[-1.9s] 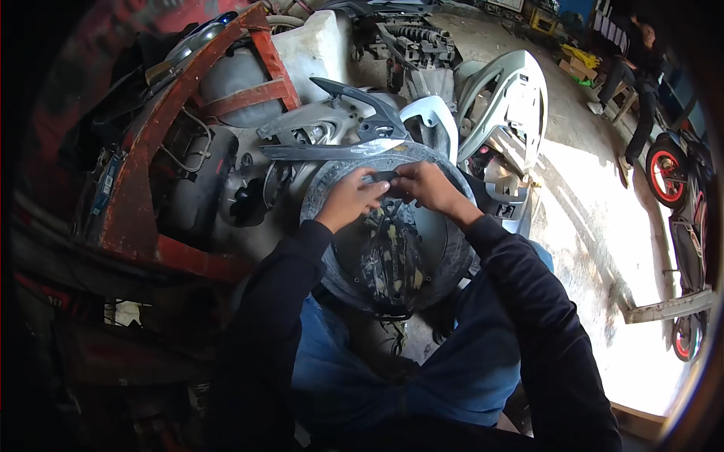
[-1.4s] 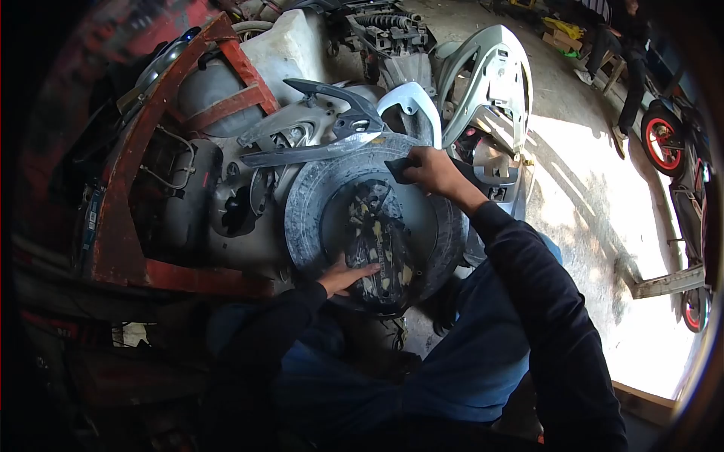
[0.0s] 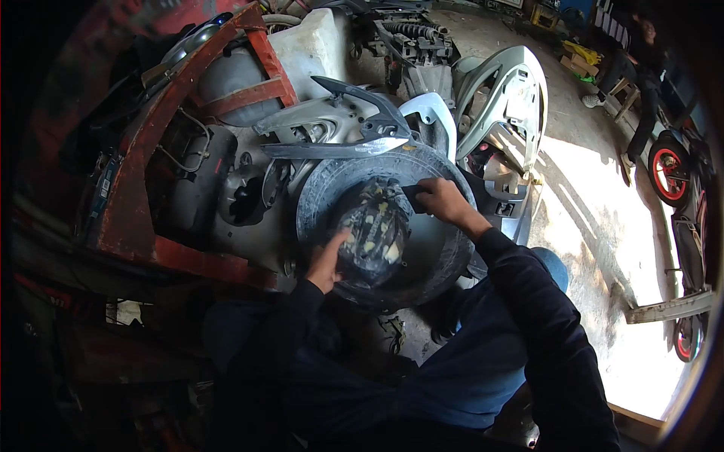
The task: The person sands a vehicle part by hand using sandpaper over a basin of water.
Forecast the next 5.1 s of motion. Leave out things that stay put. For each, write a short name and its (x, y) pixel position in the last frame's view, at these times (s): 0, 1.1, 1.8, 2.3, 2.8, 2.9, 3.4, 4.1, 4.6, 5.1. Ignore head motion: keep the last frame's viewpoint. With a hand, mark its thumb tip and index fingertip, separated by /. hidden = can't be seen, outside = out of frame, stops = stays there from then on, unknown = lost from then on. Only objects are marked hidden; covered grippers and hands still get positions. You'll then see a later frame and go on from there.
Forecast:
black plastic vehicle part with yellowish filler patches: (372, 229) (346, 209) (344, 209) (339, 209) (347, 209) (346, 207) (348, 209) (350, 203) (349, 202) (340, 203)
small dark piece of sandpaper: (415, 198) (415, 210) (397, 209) (378, 209) (379, 207) hidden hidden hidden hidden (382, 212)
left hand: (345, 232)/(348, 239) (321, 212)/(328, 210) (327, 211)/(340, 211) (326, 215)/(334, 211) (329, 215)/(341, 215) (331, 216)/(342, 214) (337, 218)/(344, 216) (334, 221)/(343, 216) (338, 219)/(339, 211) (327, 216)/(337, 207)
right hand: (418, 195)/(419, 191) (413, 204)/(411, 205) (376, 225)/(369, 211) (383, 218)/(378, 209) (381, 216)/(377, 205) (366, 230)/(360, 215) (369, 237)/(359, 224) (378, 223)/(370, 208) (379, 221)/(372, 203) (386, 205)/(383, 202)

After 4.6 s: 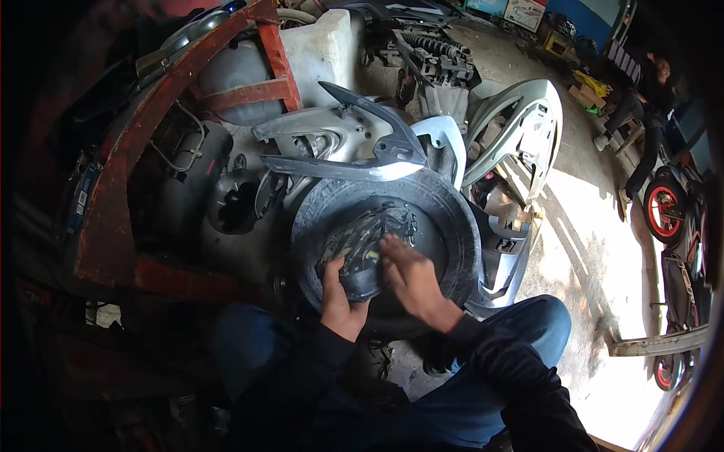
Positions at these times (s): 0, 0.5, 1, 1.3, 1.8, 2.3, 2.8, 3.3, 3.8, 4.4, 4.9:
right hand: (389, 264)/(383, 243) (397, 246)/(394, 241) (376, 284)/(367, 266) (380, 283)/(372, 265) (388, 273)/(382, 255) (388, 273)/(381, 257) (393, 264)/(385, 250) (391, 267)/(384, 249) (388, 264)/(382, 248) (382, 278)/(374, 266) (379, 283)/(370, 272)

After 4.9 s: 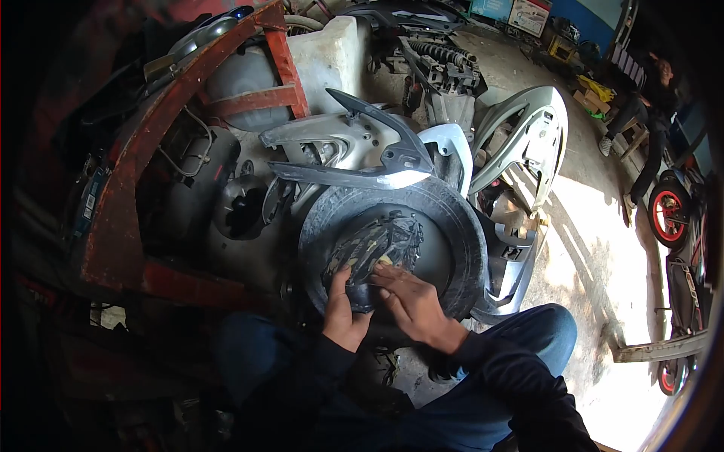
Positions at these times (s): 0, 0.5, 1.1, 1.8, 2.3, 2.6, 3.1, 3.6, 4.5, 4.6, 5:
left hand: (346, 266)/(359, 261) (350, 267)/(359, 259) (347, 265)/(357, 258) (368, 279)/(354, 261) (346, 262)/(360, 256) (346, 267)/(358, 257) (346, 263)/(358, 257) stops
right hand: (387, 291)/(379, 280) (390, 284)/(382, 270) (395, 265)/(392, 251) (393, 268)/(389, 252) (398, 270)/(394, 254) (396, 274)/(393, 257) (388, 283)/(386, 266) (392, 274)/(389, 259) (392, 275)/(385, 262) (401, 260)/(395, 247) (386, 286)/(375, 266)

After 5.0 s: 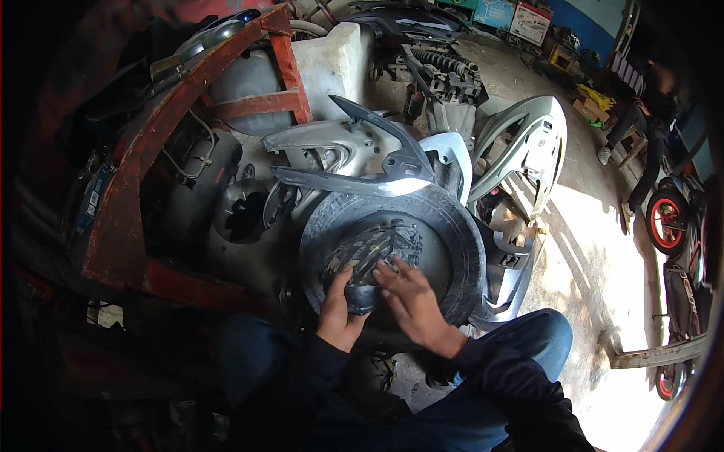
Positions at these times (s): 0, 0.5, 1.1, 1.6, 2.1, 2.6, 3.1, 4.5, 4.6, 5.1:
right hand: (387, 291)/(376, 271) (396, 284)/(388, 265) (387, 294)/(379, 278) (388, 284)/(382, 270) (389, 291)/(382, 273) (388, 288)/(381, 272) (386, 289)/(379, 272) (395, 269)/(390, 254) (385, 288)/(379, 272) (387, 282)/(381, 267)

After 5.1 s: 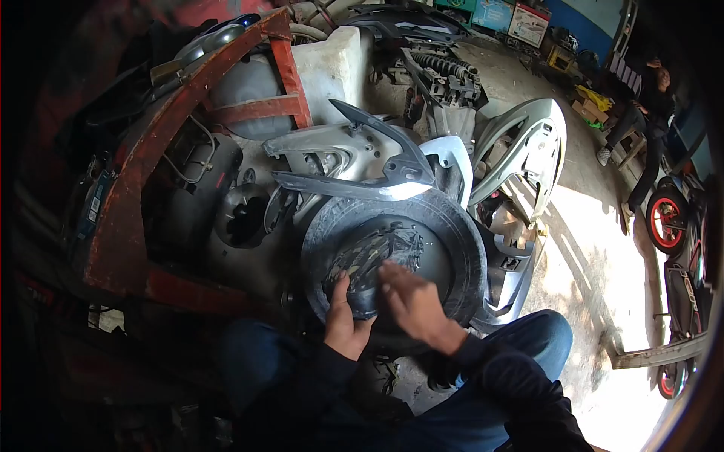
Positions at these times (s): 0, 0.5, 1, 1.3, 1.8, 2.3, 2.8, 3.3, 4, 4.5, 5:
right hand: (389, 287)/(383, 272) (390, 284)/(388, 270) (385, 292)/(380, 279) (386, 293)/(381, 277) (386, 296)/(379, 280) (389, 300)/(381, 282) (392, 289)/(385, 273) (391, 291)/(383, 276) (393, 279)/(387, 266) (395, 276)/(390, 268) (396, 271)/(391, 262)

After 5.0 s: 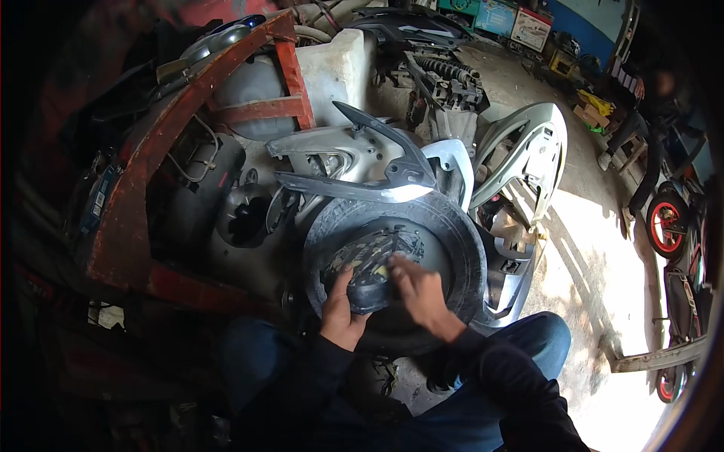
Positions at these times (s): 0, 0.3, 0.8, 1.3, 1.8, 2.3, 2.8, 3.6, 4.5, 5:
small dark piece of sandpaper: hidden hidden hidden hidden hidden hidden hidden (381, 284) (414, 259) (397, 277)
left hand: (345, 266)/(359, 263) (347, 267)/(360, 266) (351, 270)/(358, 265) (357, 271)/(359, 264) (355, 273)/(356, 266) (354, 274)/(359, 269) (355, 275)/(353, 264) (358, 269)/(361, 267) stops
right hand: (397, 272)/(392, 262) (391, 280)/(386, 268) (393, 284)/(385, 272) (397, 285)/(390, 271) (394, 281)/(389, 269) (396, 279)/(392, 267) (389, 281)/(384, 268) (391, 286)/(387, 278) (423, 253)/(412, 255) (396, 285)/(393, 269)

